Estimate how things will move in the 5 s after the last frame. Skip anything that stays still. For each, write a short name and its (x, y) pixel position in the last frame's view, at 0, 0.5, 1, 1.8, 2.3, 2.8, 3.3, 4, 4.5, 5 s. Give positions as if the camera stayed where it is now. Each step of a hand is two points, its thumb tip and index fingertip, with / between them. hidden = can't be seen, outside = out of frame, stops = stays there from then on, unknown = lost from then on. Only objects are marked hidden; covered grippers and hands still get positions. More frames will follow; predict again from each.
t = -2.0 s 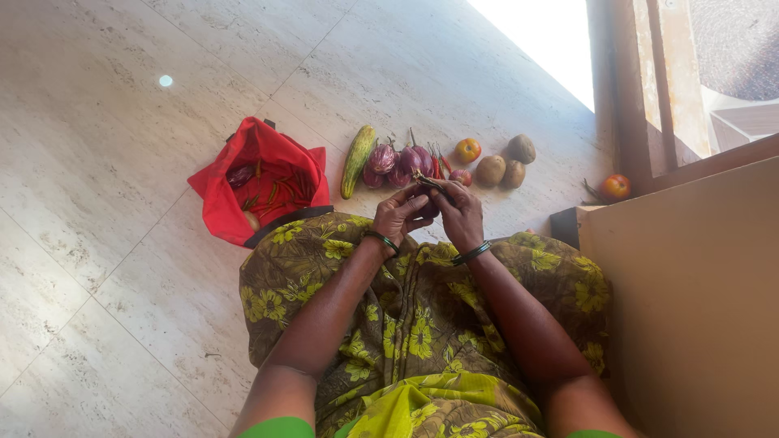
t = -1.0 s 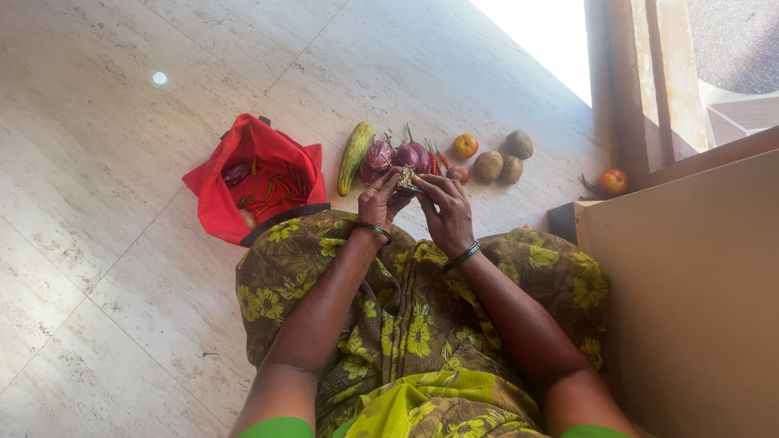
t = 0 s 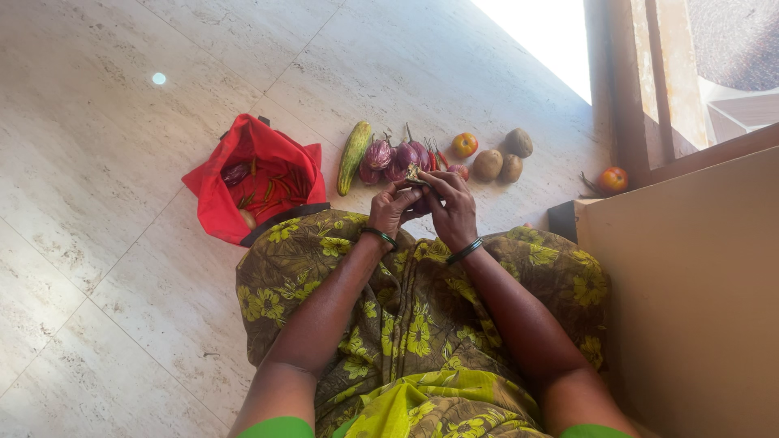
small purple eggplant: (416, 197) (399, 187) (397, 176) (398, 179) (400, 180) (412, 187) (411, 193) (417, 191) (413, 189) (405, 182)
left hand: (416, 193)/(416, 182) (397, 182)/(398, 169) (392, 176)/(393, 162) (397, 176)/(400, 166) (398, 176)/(400, 167) (404, 182)/(409, 174) (401, 183)/(413, 186) (413, 185)/(417, 178) (408, 185)/(410, 173) (398, 179)/(401, 168)

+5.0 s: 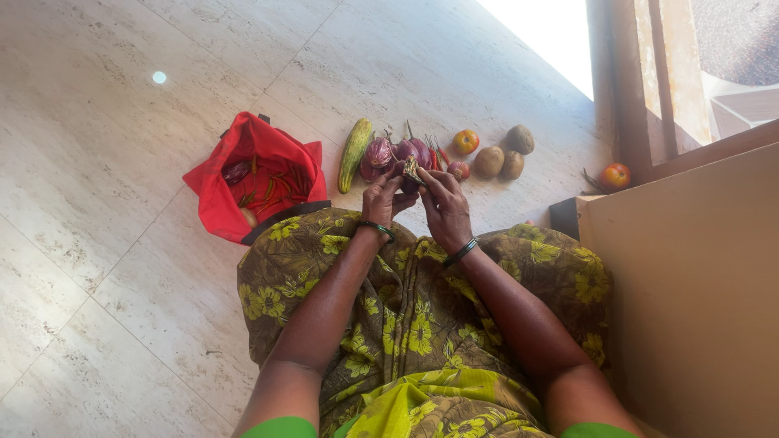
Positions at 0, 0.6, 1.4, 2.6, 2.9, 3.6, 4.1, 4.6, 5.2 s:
small dark patterned cloth: (413, 172) (409, 172) (406, 174) (417, 170) (413, 171) (424, 169) (404, 173) (400, 176) (399, 179)
left hand: (399, 177)/(402, 165) (393, 174)/(397, 164) (394, 171)/(397, 162) (397, 172)/(401, 162) (411, 182)/(418, 177) (407, 181)/(414, 172) (396, 174)/(403, 164) (387, 169)/(397, 160) (382, 169)/(392, 158)
right hand: (422, 187)/(419, 167) (417, 189)/(416, 169) (415, 191)/(412, 167) (425, 186)/(422, 167) (421, 186)/(418, 163) (430, 179)/(426, 163) (415, 191)/(410, 167) (413, 194)/(407, 169) (410, 196)/(404, 172)

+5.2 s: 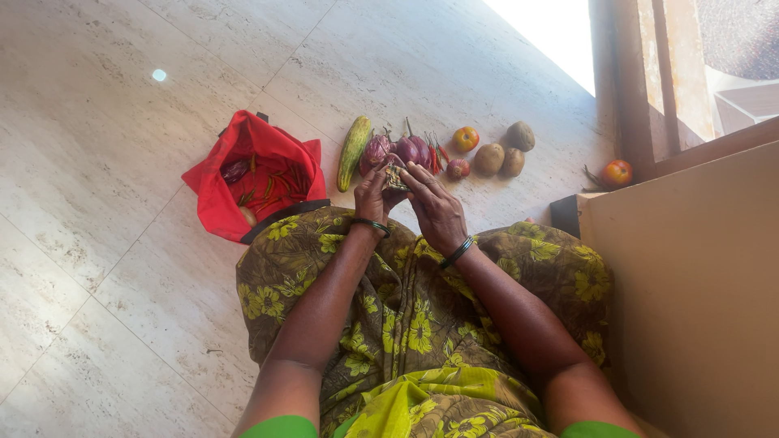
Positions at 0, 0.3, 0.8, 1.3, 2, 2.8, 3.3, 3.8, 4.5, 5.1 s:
small purple eggplant: (393, 178) (413, 191) (412, 185) (394, 177) (396, 181) (413, 181) (398, 168) (407, 177) (400, 179) (406, 183)
small dark patterned cloth: (397, 178) (413, 165) (412, 166) (398, 175) (400, 171) (420, 167) (407, 169) (414, 167) (404, 172) (407, 168)
left hand: (381, 168)/(390, 157) (411, 184)/(417, 174) (404, 178)/(415, 172) (386, 169)/(394, 157) (385, 169)/(397, 162) (401, 176)/(408, 165) (389, 168)/(398, 162) (398, 172)/(408, 172) (393, 172)/(399, 161) (410, 182)/(407, 167)
right hand: (409, 195)/(402, 171) (425, 180)/(419, 159) (423, 181)/(419, 159) (410, 193)/(404, 169) (413, 191)/(408, 166) (427, 179)/(425, 162) (415, 188)/(412, 166) stops

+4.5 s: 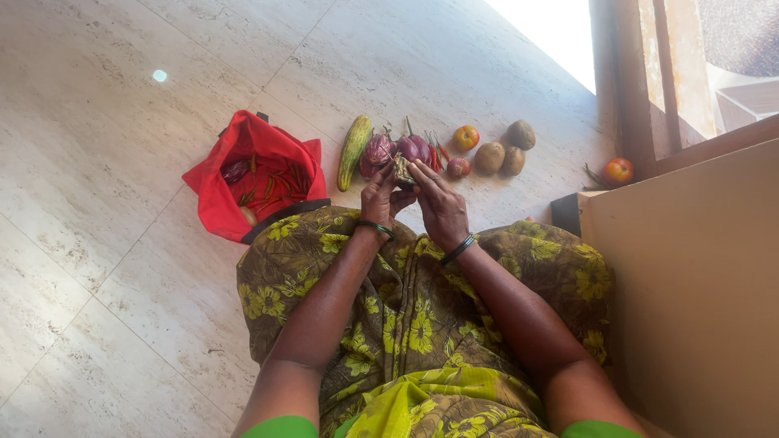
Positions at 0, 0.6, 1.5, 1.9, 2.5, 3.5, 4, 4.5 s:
small purple eggplant: (400, 179) (407, 183) (408, 183) (414, 185) (416, 182) (409, 189) stops
small dark patterned cloth: (404, 172) (408, 167) (409, 166) (417, 169) (423, 168) (410, 178) (406, 179) (412, 172)
left hand: (393, 172)/(399, 161) (410, 182)/(407, 166) (422, 187)/(417, 173) (410, 179)/(409, 165) (410, 180)/(410, 163) (417, 192)/(414, 164) (414, 191)/(412, 169) (411, 182)/(406, 165)
right hand: (416, 189)/(412, 165) (420, 184)/(416, 163) (424, 182)/(418, 163) (427, 182)/(422, 165) (432, 175)/(425, 160) (419, 187)/(412, 167) stops

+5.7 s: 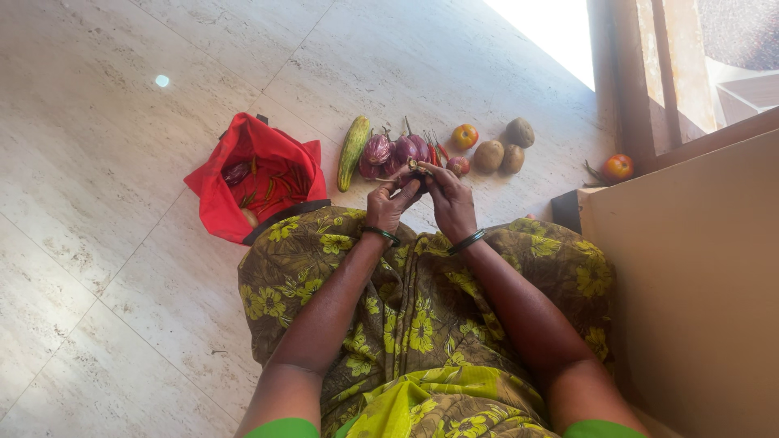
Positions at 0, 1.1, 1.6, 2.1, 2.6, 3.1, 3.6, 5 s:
small purple eggplant: (414, 184) (415, 184) (411, 188) (406, 189) (407, 191) (400, 180) (409, 184) (393, 176)
small dark patterned cloth: (420, 168) (420, 170) (411, 175) (406, 178) (405, 179) (405, 178) (410, 174) (398, 182)
left hand: (415, 184)/(411, 167) (416, 189)/(409, 167) (416, 190)/(417, 178) (406, 183)/(411, 179) (409, 184)/(414, 179) (386, 172)/(394, 164) (405, 185)/(407, 173) (382, 170)/(389, 163)
right hand: (428, 180)/(423, 163) (426, 180)/(420, 164) (422, 185)/(413, 167) (421, 191)/(412, 168) (419, 188)/(409, 169) (418, 188)/(410, 167) (422, 185)/(415, 164) (411, 193)/(404, 173)

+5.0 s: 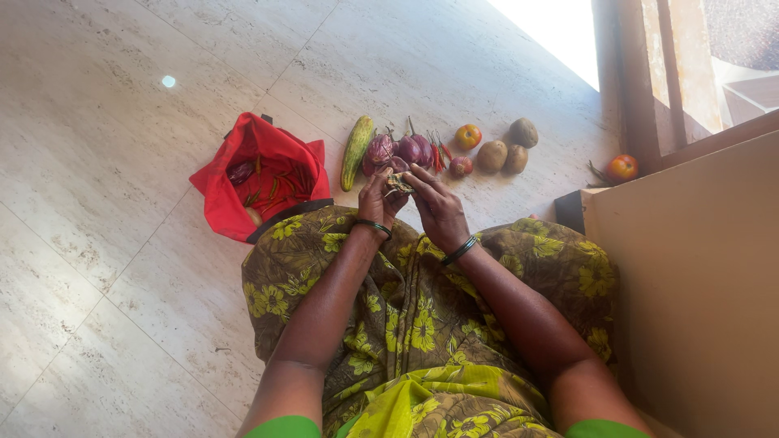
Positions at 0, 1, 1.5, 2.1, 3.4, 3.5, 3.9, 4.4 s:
small purple eggplant: (396, 176) (415, 189) (414, 185) (405, 184) (392, 150) stops
small dark patterned cloth: (400, 183) (417, 172) (415, 171) (408, 176) (501, 137) stops
left hand: (385, 170)/(392, 163) (404, 178)/(417, 174) (405, 178)/(410, 168) (393, 176)/(404, 171) (407, 153)/(390, 137) (413, 152)/(394, 138) (416, 152)/(394, 143) (415, 142)/(393, 136)
right hand: (413, 194)/(406, 173) (425, 183)/(420, 164) (426, 184)/(419, 163) (422, 188)/(414, 166) (510, 145)/(504, 133) stops

